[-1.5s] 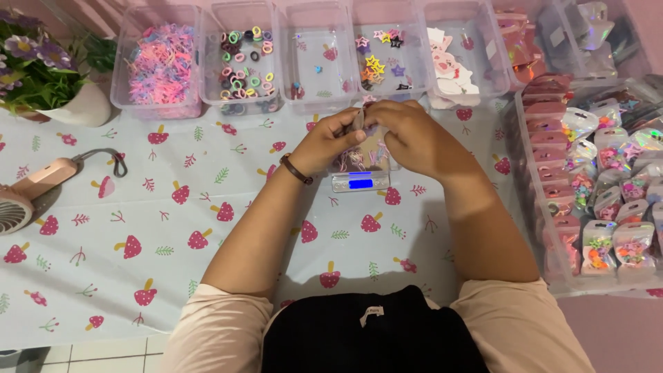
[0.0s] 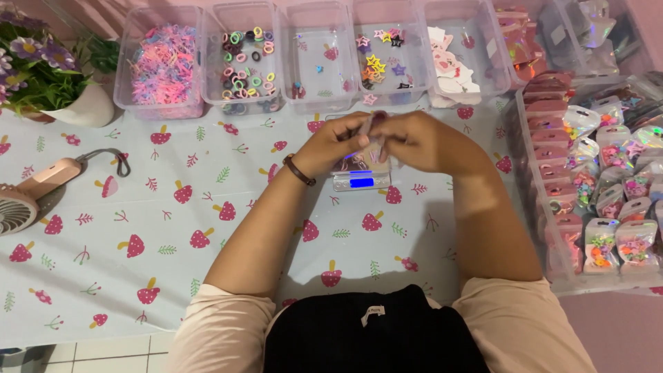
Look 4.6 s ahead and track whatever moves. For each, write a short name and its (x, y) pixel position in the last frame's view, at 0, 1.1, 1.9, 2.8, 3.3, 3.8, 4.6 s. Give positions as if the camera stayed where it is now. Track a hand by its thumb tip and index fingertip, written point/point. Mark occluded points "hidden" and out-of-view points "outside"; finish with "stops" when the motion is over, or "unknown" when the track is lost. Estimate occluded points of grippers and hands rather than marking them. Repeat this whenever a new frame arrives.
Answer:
pink zip pouch: (365, 135) (330, 114) (317, 106) (320, 108) (324, 111) (332, 115) (361, 134)
bunch of small pastel rubber bands: (360, 161) (360, 161) (347, 147) (361, 146) (357, 150) (361, 148) (367, 153)
left hand: (368, 140)/(379, 126) (324, 96)/(340, 90) (301, 84)/(325, 81) (306, 85)/(329, 83) (311, 89)/(335, 87) (317, 92)/(343, 89) (370, 132)/(381, 120)
right hand: (388, 142)/(384, 153) (407, 144)/(397, 151) (346, 163)/(334, 133) (369, 163)/(362, 129) (365, 151)/(354, 144) (367, 141)/(365, 139) (375, 127)/(369, 129)

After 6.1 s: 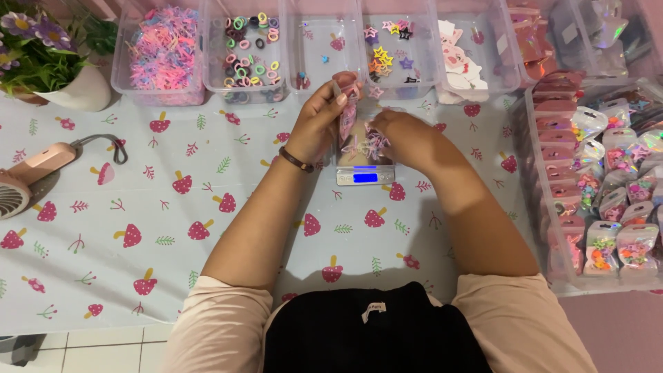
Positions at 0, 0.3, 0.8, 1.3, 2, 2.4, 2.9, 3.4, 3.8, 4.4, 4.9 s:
pink zip pouch: (347, 108) (345, 107) (341, 104) (350, 107) (370, 121) (370, 118) (376, 131) (371, 124) (359, 104) (340, 103) (340, 103)
bunch of small pastel rubber bands: (374, 142) (360, 141) (350, 146) (371, 134) (378, 115) (374, 148) (374, 148) (374, 148) (374, 148) (357, 143) (351, 150)
left hand: (345, 95)/(351, 76) (341, 96)/(349, 78) (335, 89)/(344, 72) (346, 98)/(357, 84) (375, 125)/(386, 107) (369, 121)/(382, 103) (382, 131)/(392, 109) (371, 122)/(384, 107) (354, 107)/(367, 87) (333, 93)/(345, 70) (331, 92)/(346, 74)
right hand: (383, 150)/(373, 125) (369, 138)/(361, 132) (353, 153)/(345, 152) (376, 127)/(368, 123) (384, 118)/(372, 101) (406, 107)/(382, 98) (392, 148)/(386, 148) (392, 143)/(384, 139) (388, 133)/(378, 108) (357, 155)/(352, 142) (347, 151)/(343, 152)

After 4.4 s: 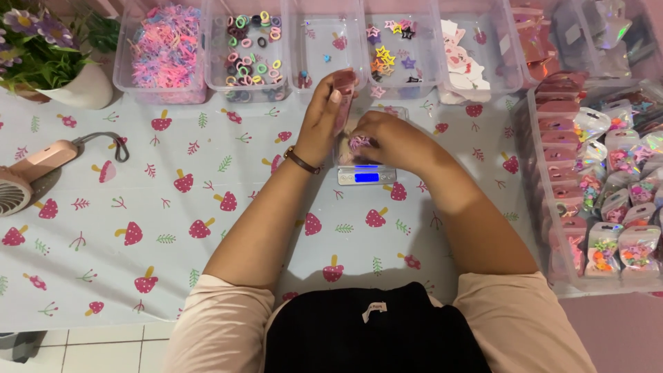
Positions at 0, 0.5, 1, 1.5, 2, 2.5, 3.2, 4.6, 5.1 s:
pink zip pouch: (343, 102) (343, 101) (343, 102) (342, 102) (342, 104) (341, 104) (341, 106) (356, 109) (372, 118)
bunch of small pastel rubber bands: (359, 142) (353, 149) (377, 141) (377, 138) (376, 140) (378, 142) (380, 135) (384, 119) (380, 120)
left hand: (336, 91)/(348, 69) (333, 91)/(349, 73) (334, 92)/(351, 75) (333, 89)/(348, 72) (333, 90)/(347, 73) (330, 89)/(346, 72) (332, 93)/(347, 77) (354, 107)/(368, 91) (370, 117)/(385, 101)
right hand: (359, 154)/(354, 141) (348, 150)/(344, 151) (383, 165)/(370, 133) (382, 133)/(369, 123) (386, 137)/(366, 125) (376, 168)/(373, 129) (391, 145)/(375, 134) (388, 118)/(380, 116) (379, 112)/(373, 111)

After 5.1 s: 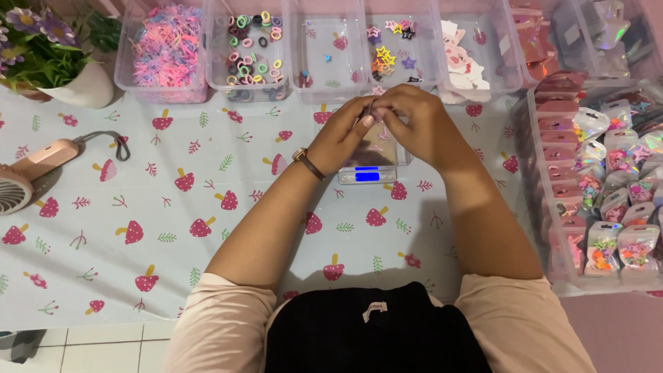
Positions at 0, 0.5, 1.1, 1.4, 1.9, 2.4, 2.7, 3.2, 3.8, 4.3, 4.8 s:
pink zip pouch: (373, 115) (367, 108) (373, 113) (363, 105) (352, 105) (350, 104) (349, 103) (348, 103) (373, 114) (371, 124) (379, 121)
bunch of small pastel rubber bands: (381, 117) (381, 139) (381, 139) (381, 139) (373, 142) (365, 141) (360, 144) (357, 149) (386, 107) hidden hidden
left hand: (371, 114)/(385, 99) (362, 111)/(378, 92) (364, 117)/(385, 99) (353, 104)/(373, 89) (346, 98)/(365, 84) (341, 97)/(359, 83) (341, 96)/(359, 82) (339, 95)/(357, 79) (365, 114)/(384, 103) (368, 115)/(391, 103) (374, 125)/(393, 106)
right hand: (380, 109)/(374, 109) (402, 126)/(380, 112) (404, 134)/(376, 120) (408, 124)/(398, 114) (379, 145)/(371, 132) (371, 142)/(370, 136) (366, 135)/(361, 132) (361, 147)/(359, 148) (396, 111)/(392, 109) (393, 107)/(378, 106) (393, 150)/(390, 149)

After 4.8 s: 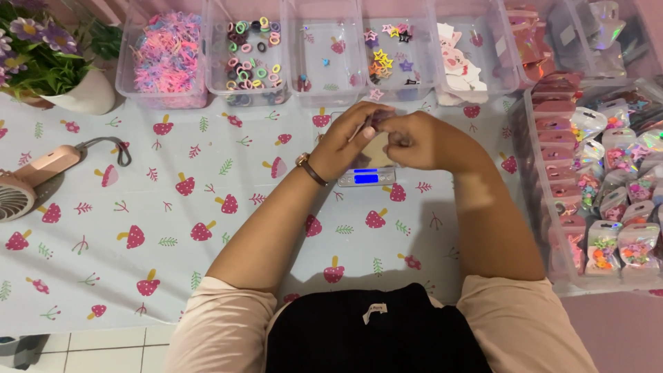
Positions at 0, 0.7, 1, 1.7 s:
pink zip pouch: (377, 122) (374, 123) (368, 122) (348, 112)
left hand: (372, 126)/(391, 108) (372, 127)/(391, 111) (366, 123)/(384, 108) (339, 101)/(360, 91)
right hand: (392, 151)/(388, 151) (386, 151)/(377, 149) (388, 140)/(373, 134) (379, 171)/(393, 158)

